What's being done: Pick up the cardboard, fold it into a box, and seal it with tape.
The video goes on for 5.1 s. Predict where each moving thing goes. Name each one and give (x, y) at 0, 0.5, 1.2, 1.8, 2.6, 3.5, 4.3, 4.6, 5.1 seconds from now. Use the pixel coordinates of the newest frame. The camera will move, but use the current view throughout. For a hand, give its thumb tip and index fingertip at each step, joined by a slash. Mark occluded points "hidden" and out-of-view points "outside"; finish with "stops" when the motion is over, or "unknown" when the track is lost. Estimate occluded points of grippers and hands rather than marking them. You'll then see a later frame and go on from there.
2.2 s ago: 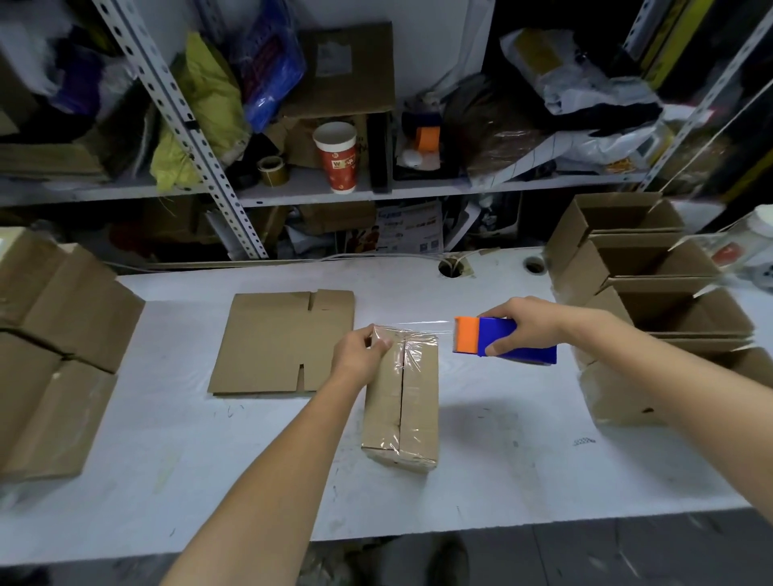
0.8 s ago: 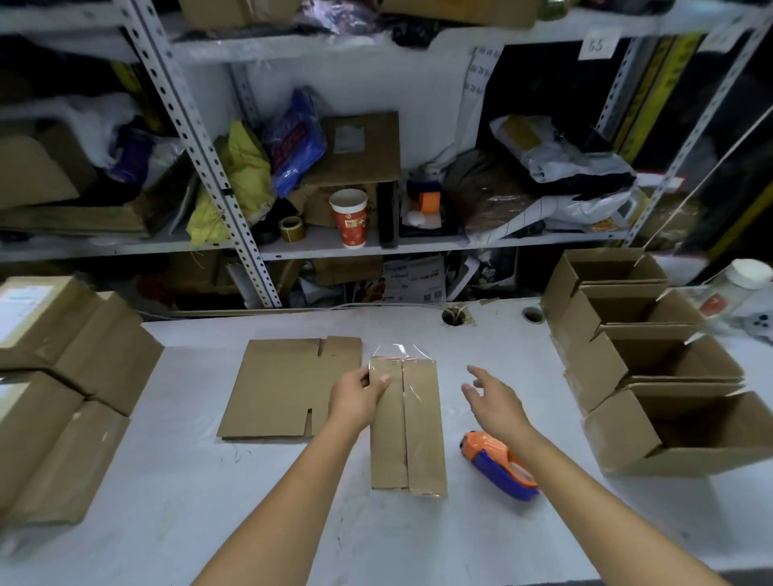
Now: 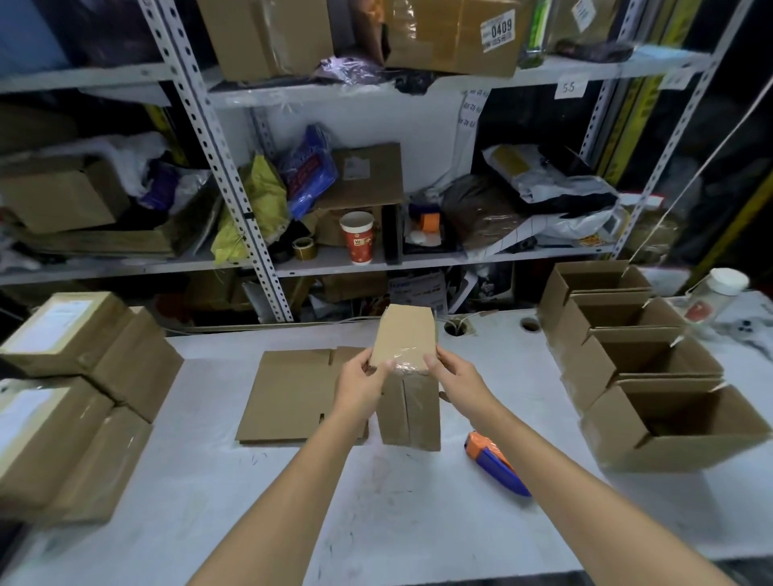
small brown cardboard box: (407, 377) (404, 374) (406, 366) (405, 382) (405, 341) (393, 349) (444, 381) (519, 423) (626, 483)
left hand: (391, 359)/(389, 348) (399, 371)/(386, 357) (400, 367)/(394, 351) (402, 374)/(396, 355) (367, 359)/(367, 371) (365, 356)/(338, 334) (385, 350)/(374, 343) (469, 395)/(452, 371) (642, 489)/(582, 435)
right hand: (422, 356)/(420, 340) (408, 371)/(411, 353) (421, 372)/(424, 343) (421, 375)/(432, 347) (429, 367)/(446, 320) (420, 370)/(439, 328) (472, 350)/(482, 358) (551, 415)/(582, 398) (731, 515)/(750, 475)

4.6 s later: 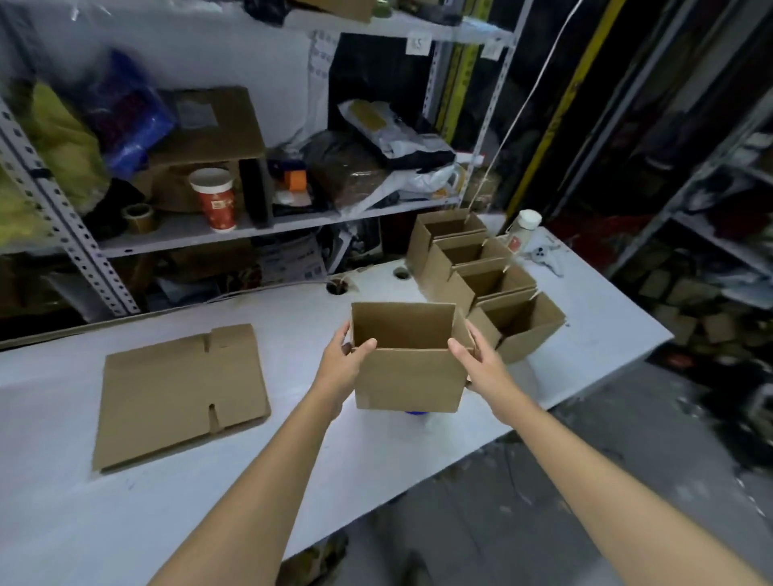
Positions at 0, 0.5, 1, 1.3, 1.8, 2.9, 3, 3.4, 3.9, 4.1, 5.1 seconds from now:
small brown cardboard box: (409, 358) (497, 380) (522, 370) (515, 364) (512, 362) (525, 366) stops
foldable brown cardboard box: (182, 395) (182, 395) (182, 395) (182, 395) (182, 395) (182, 395) (182, 395) (182, 395) (193, 389) (197, 394) (244, 405)
left hand: (377, 337)/(353, 321) (509, 374)/(463, 349) (566, 375)/(524, 350) (557, 364)/(518, 340) (551, 361)/(512, 343) (375, 490)/(360, 480) (328, 516)/(316, 504) (210, 491)/(204, 485) (127, 398)/(101, 394) (138, 394)/(90, 401) (210, 413)/(128, 374)
right hand: (446, 336)/(463, 319) (559, 372)/(562, 345) (588, 361)/(584, 331) (579, 351)/(571, 323) (579, 347)/(570, 323) (431, 463)/(423, 446) (392, 478)/(387, 459) (279, 451)/(284, 432) (223, 369)/(249, 347) (212, 373)/(255, 350) (282, 433)/(294, 340)

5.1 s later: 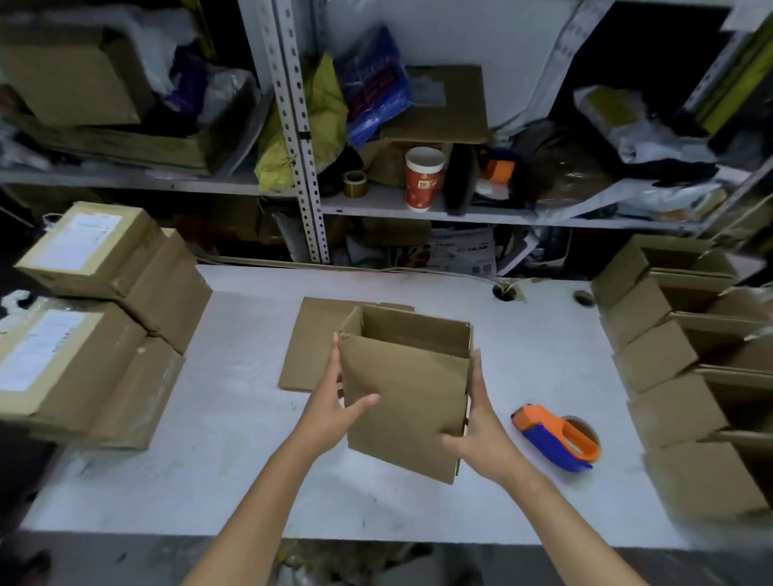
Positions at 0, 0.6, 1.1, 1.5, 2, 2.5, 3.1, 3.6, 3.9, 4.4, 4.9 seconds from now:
blue and orange tape dispenser: (557, 437) (557, 437) (557, 437) (557, 437) (557, 437) (557, 437) (553, 428) (598, 385) (568, 384) (547, 416) (553, 423)
foldable brown cardboard box: (405, 389) (458, 423) (467, 433) (469, 431) (466, 434) (487, 439) (491, 438) (501, 442) (520, 451) (536, 463) (540, 469)
left hand: (383, 390)/(333, 329) (431, 438)/(415, 400) (438, 442)/(395, 407) (422, 369)/(412, 391) (417, 410)/(397, 384) (446, 410)/(413, 394) (440, 412)/(435, 401) (450, 415)/(445, 405) (478, 417)/(450, 403) (489, 414)/(475, 400) (499, 391)/(485, 389)
right hand: (438, 437)/(475, 348) (505, 456)/(502, 392) (512, 432)/(529, 393) (508, 434)/(523, 395) (510, 408)/(519, 387) (537, 419)/(541, 396) (546, 444)/(557, 407) (602, 389)/(605, 361) (574, 389)/(558, 363) (548, 425)/(521, 395) (557, 436)/(526, 400)

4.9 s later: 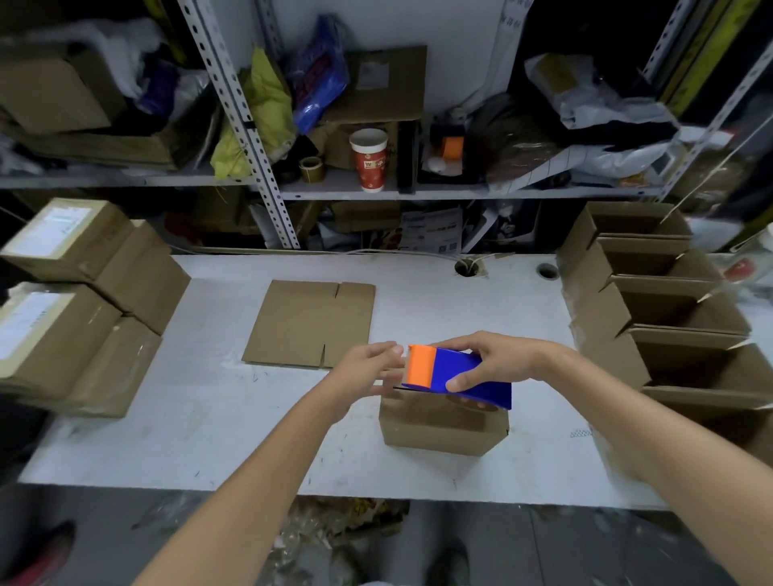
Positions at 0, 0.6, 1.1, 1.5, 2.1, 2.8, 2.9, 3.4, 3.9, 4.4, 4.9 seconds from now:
blue and orange tape dispenser: (458, 376) (453, 382) (456, 383) (453, 383) (447, 386) (441, 386) (442, 386) (450, 387) (592, 415) (562, 415) (563, 427)
left hand: (401, 346)/(400, 348) (395, 363)/(398, 367) (349, 370)/(350, 369) (350, 379)/(333, 370) (350, 387)/(352, 390) (380, 383)/(380, 383) (384, 378)/(389, 380) (396, 381)/(389, 378) (397, 383)/(394, 380) (405, 388)/(404, 374) (446, 379)/(442, 334)
right hand: (447, 384)/(428, 354) (439, 394)/(422, 359) (441, 393)/(428, 358) (439, 396)/(428, 360) (432, 399)/(422, 363) (425, 397)/(419, 363) (424, 397)/(420, 363) (436, 399)/(429, 364) (573, 427)/(563, 389) (539, 424)/(533, 381) (537, 430)/(550, 392)

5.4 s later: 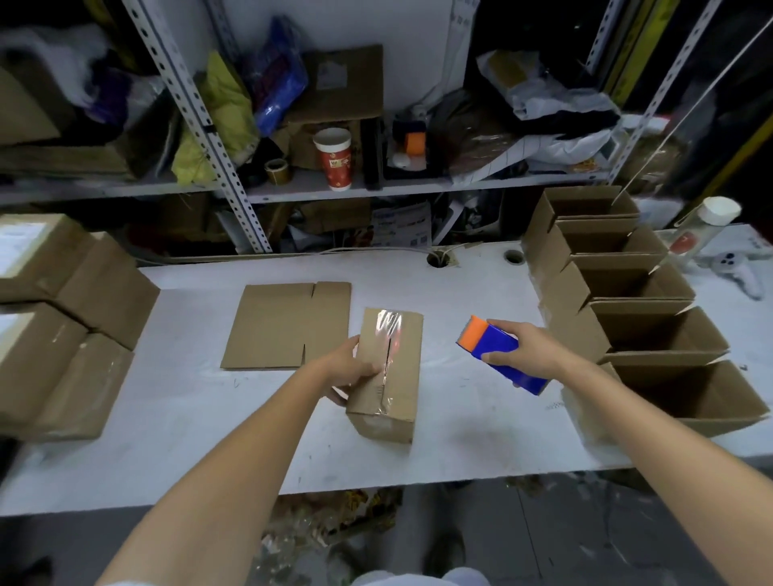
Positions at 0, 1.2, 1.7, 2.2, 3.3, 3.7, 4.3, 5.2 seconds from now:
blue and orange tape dispenser: (502, 354) (464, 317) (464, 313) (471, 309) (507, 326) (467, 345) (451, 370) (453, 386)
foldable brown cardboard box: (386, 375) (393, 374) (393, 374) (393, 374) (381, 374) (386, 374) (387, 375) (370, 318)
left hand: (381, 365)/(369, 344) (331, 312)/(333, 312) (334, 310)/(334, 304) (341, 308)/(344, 310) (370, 326)/(374, 326) (373, 327)/(377, 324) (376, 336)/(374, 331) (352, 280)/(341, 267)
right hand: (484, 356)/(489, 324) (450, 328)/(436, 293) (454, 326)/(440, 296) (461, 321)/(449, 296) (496, 338)/(484, 313) (449, 353)/(450, 330) (447, 374)/(446, 347) (374, 285)/(381, 265)

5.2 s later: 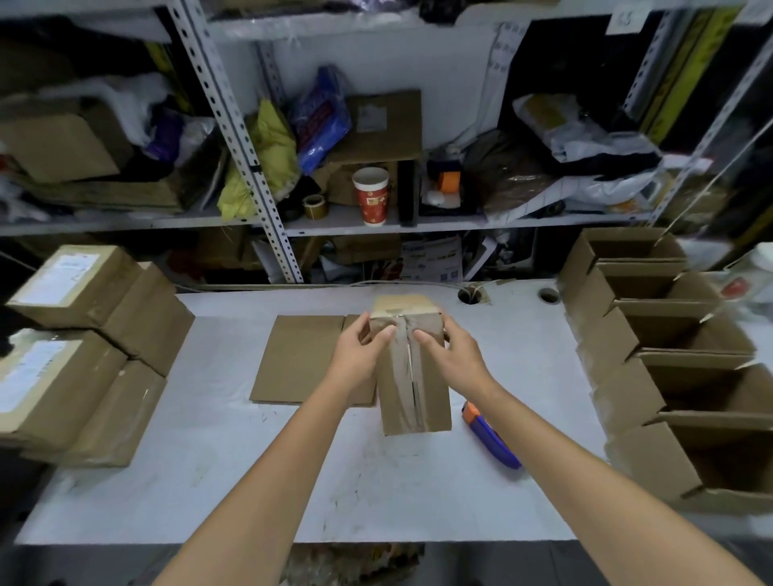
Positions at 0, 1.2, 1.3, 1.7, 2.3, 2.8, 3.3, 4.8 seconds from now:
foldable brown cardboard box: (411, 366) (396, 348) (393, 348) (406, 354) (401, 351) (405, 382) (397, 359) (427, 428)
left hand: (393, 325)/(380, 309) (392, 332)/(382, 316) (386, 331)/(376, 317) (393, 335)/(391, 321) (393, 348)/(384, 319) (406, 345)/(375, 316) (361, 349)/(352, 345) (409, 406)/(409, 389)
right hand: (415, 330)/(421, 309) (417, 336)/(416, 311) (420, 335)/(429, 309) (428, 338)/(421, 325) (422, 344)/(418, 332) (408, 373)/(410, 325) (430, 359)/(436, 344) (479, 421)/(495, 415)

